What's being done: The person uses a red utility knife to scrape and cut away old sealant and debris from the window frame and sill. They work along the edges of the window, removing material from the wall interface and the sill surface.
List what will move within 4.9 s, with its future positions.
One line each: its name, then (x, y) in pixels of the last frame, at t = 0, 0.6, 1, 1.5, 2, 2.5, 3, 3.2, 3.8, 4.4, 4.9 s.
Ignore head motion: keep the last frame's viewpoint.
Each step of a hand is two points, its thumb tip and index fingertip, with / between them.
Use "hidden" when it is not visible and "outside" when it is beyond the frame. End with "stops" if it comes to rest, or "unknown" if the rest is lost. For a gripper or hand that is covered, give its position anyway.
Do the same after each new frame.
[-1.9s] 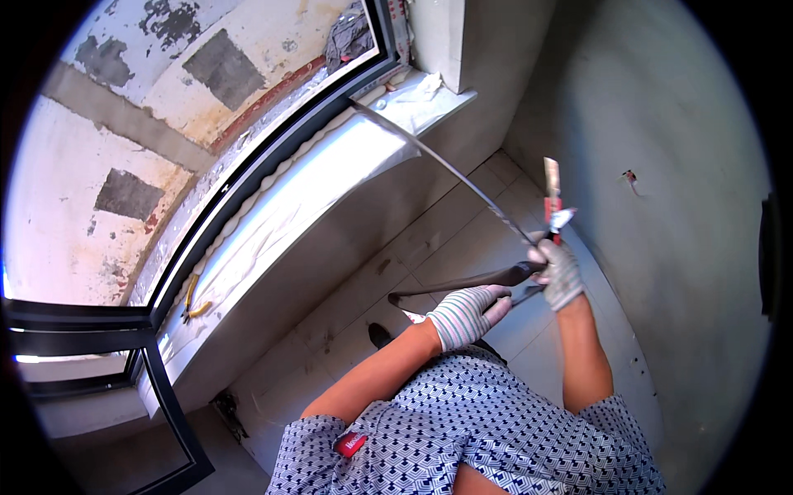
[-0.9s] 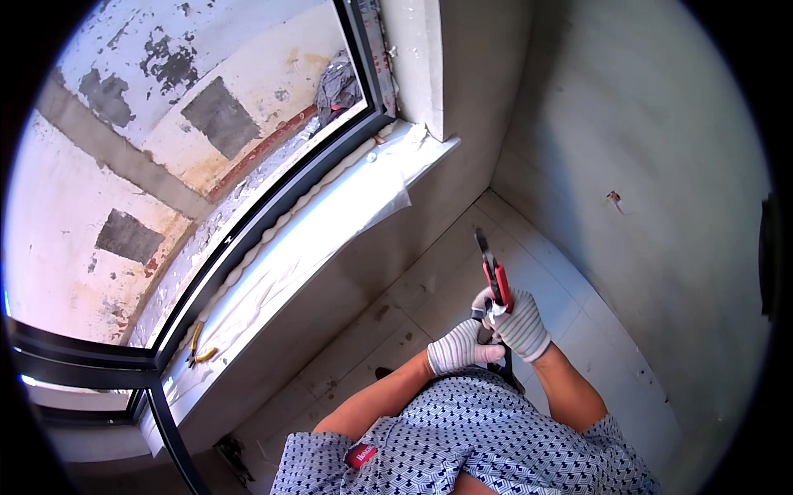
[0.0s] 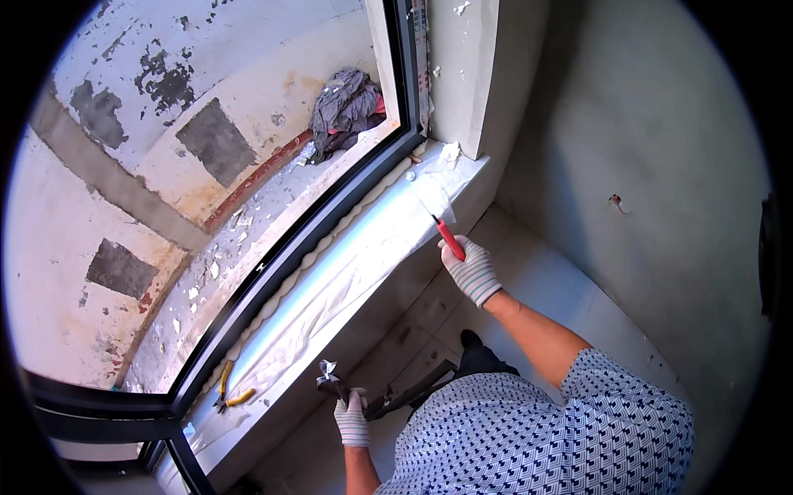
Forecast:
red utility knife: (449, 238) (426, 133) (422, 134) (422, 142) (424, 112) (409, 59) (420, 37) (425, 67) (418, 62) (416, 54) (436, 99)
black-backed protective film strip: (347, 391) (374, 341) (375, 314) (379, 297) (364, 263) (368, 256) (351, 250) (350, 250) (348, 242) (343, 220) (339, 201)
left hand: (355, 389)/(364, 392) (383, 339)/(389, 341) (390, 315)/(396, 318) (393, 295)/(396, 301) (379, 259)/(386, 266) (384, 257)/(387, 262) (365, 250)/(369, 257) (362, 249)/(367, 258) (360, 243)/(364, 252) (358, 220)/(364, 228) (354, 200)/(360, 207)
right hand: (445, 247)/(444, 246) (422, 141)/(428, 138) (418, 139)/(424, 138) (418, 142)/(425, 144) (424, 117)/(426, 113) (412, 69)/(417, 65) (422, 51)/(430, 48) (425, 78)/(434, 75) (419, 72)/(428, 67) (420, 65)/(429, 60) (428, 105)/(435, 107)

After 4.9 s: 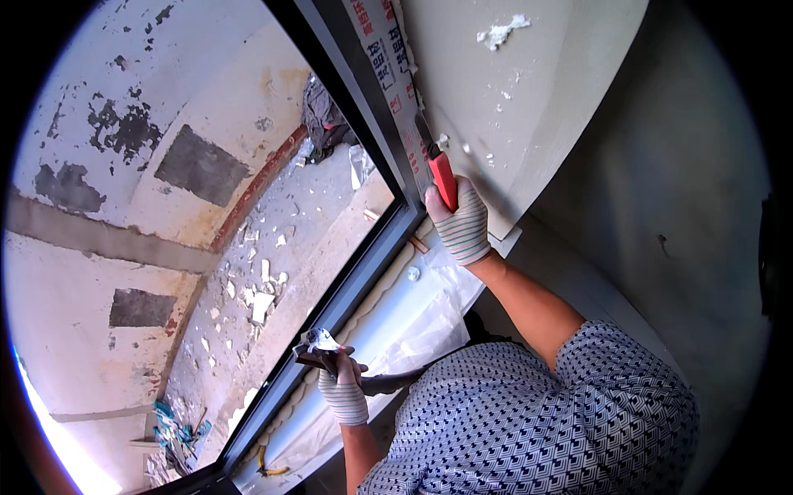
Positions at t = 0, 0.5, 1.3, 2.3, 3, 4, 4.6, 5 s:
red utility knife: (440, 171) (435, 197) (459, 230) (566, 307) hidden hidden (682, 413) (576, 462)
black-backed protective film strip: (322, 354) (344, 355) (364, 316) (394, 246) (548, 338) (662, 344) (626, 352) (525, 426)
printed protective film strip: (389, 68) (389, 68) (389, 68) (357, 54) hidden hidden (655, 377) (546, 441)
left hand: (339, 353)/(349, 352) (359, 352)/(369, 354) (389, 312)/(399, 313) (461, 318)/(480, 322) (614, 422)/(621, 417) unknown
right hand: (428, 190)/(440, 183) (421, 210)/(436, 200) (459, 243)/(465, 245) (536, 330)/(529, 328) unknown

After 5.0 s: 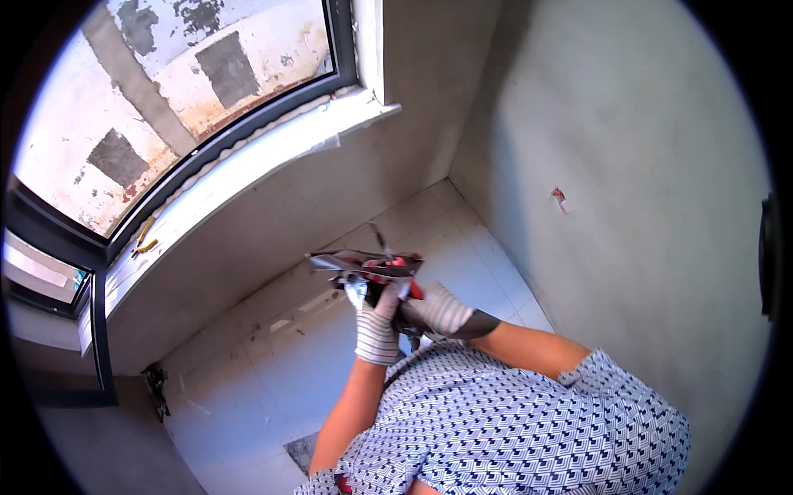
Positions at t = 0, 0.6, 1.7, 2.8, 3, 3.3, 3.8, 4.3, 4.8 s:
red utility knife: (399, 269) (435, 249) (461, 267) (471, 229) (392, 169) (290, 130) (262, 151) stops
black-backed protective film strip: (367, 270) (286, 362) (287, 295) (406, 149) (406, 149) (406, 149) hidden hidden hidden
printed protective film strip: (378, 269) (314, 346) (293, 296) (409, 145) (409, 145) (409, 145) hidden hidden hidden
left hand: (395, 283)/(388, 267) (277, 351)/(281, 342) (285, 282)/(280, 285) (407, 147)/(406, 155) (374, 145)/(376, 156) (300, 125)/(309, 129) (272, 146)/(277, 155) stops
right hand: (389, 295)/(391, 298) (440, 266)/(443, 272) (457, 280)/(459, 288) (461, 234)/(461, 242) (385, 172)/(391, 175) (305, 138)/(314, 133) (368, 124)/(376, 120) (375, 115)/(381, 107) (382, 109)/(384, 102)

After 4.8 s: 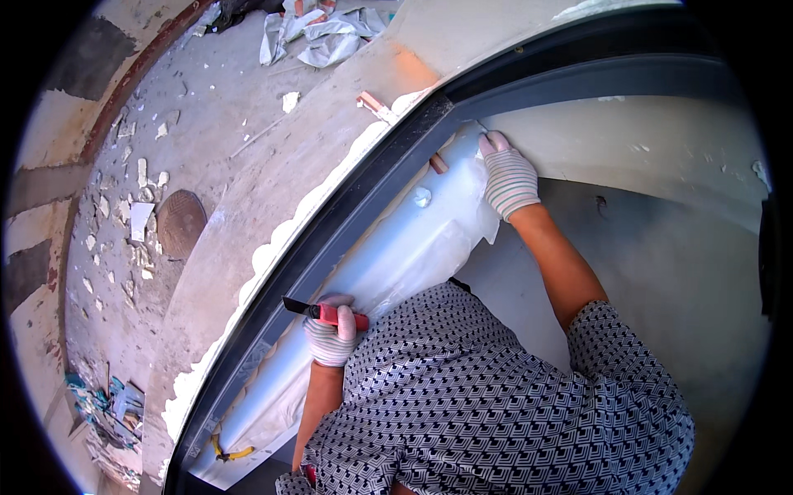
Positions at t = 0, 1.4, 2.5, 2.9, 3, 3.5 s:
red utility knife: (327, 314) (327, 315) (332, 311) (317, 296) (293, 299) (184, 355)
brown wooden shim: (439, 163) (440, 164) (439, 164) (433, 159) (432, 158) (426, 152)
left hand: (346, 307)/(350, 301) (348, 309)/(350, 303) (352, 306)/(352, 301) (328, 297)/(332, 305) (303, 298)/(309, 302) (185, 343)/(194, 332)
right hand: (489, 163)/(487, 139) (440, 174)/(452, 162) (435, 163)/(441, 153) (431, 129)/(443, 120) (425, 126)/(435, 114) (422, 138)/(437, 137)

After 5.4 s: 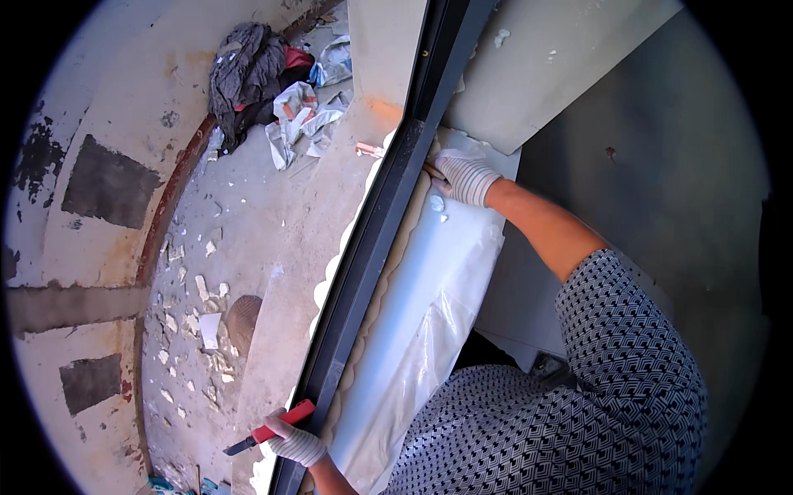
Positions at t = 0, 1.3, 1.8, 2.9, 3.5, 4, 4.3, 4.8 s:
red utility knife: (269, 429) (274, 441) (276, 438) (266, 432) (270, 434) (282, 438) stops
brown wooden shim: (434, 172) (441, 177) (449, 165) (437, 184) (507, 164) hidden hidden hidden
pale foam-stained wooden shim: (369, 150) (369, 150) (369, 150) (369, 150) (369, 150) (365, 151) (376, 147) (392, 142)
left hand: (264, 419)/(283, 416) (269, 430)/(287, 427) (270, 425)/(288, 419) (262, 420)/(283, 416) (266, 422)/(284, 417) (281, 424)/(292, 420) (282, 421)/(293, 418) (287, 422)/(293, 420)
right hand: (433, 185)/(444, 178) (443, 180)/(443, 171) (448, 167)/(452, 160) (441, 189)/(452, 180) (487, 163)/(495, 154) (355, 157)/(376, 142) (360, 148)/(378, 137) (368, 166)/(382, 152)

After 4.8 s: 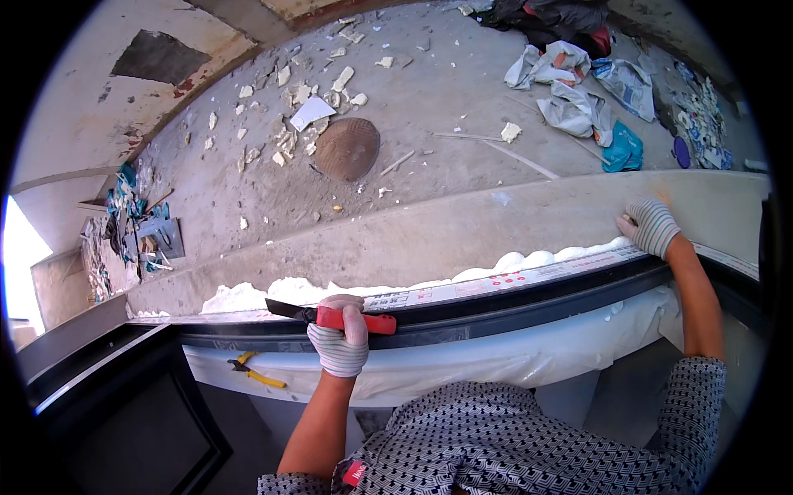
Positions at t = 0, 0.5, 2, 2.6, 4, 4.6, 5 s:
red utility knife: (331, 318) (333, 318) (382, 298) (547, 321) (594, 324) (572, 296) (611, 301)
pale foam-stained wooden shim: (640, 221) (645, 229) (609, 387) hidden hidden hidden hidden
left hand: (353, 306)/(359, 307) (354, 307)/(360, 308) (405, 297)/(416, 281) (568, 346)/(570, 322) (628, 237)/(635, 233) (548, 265)/(557, 246) (494, 256)/(489, 246)
right hand: (621, 217)/(636, 222) (646, 192)/(655, 200) (628, 388)/(624, 387) (537, 348)/(556, 330) (578, 321)/(571, 326) (564, 302)/(565, 303) (602, 303)/(601, 296)

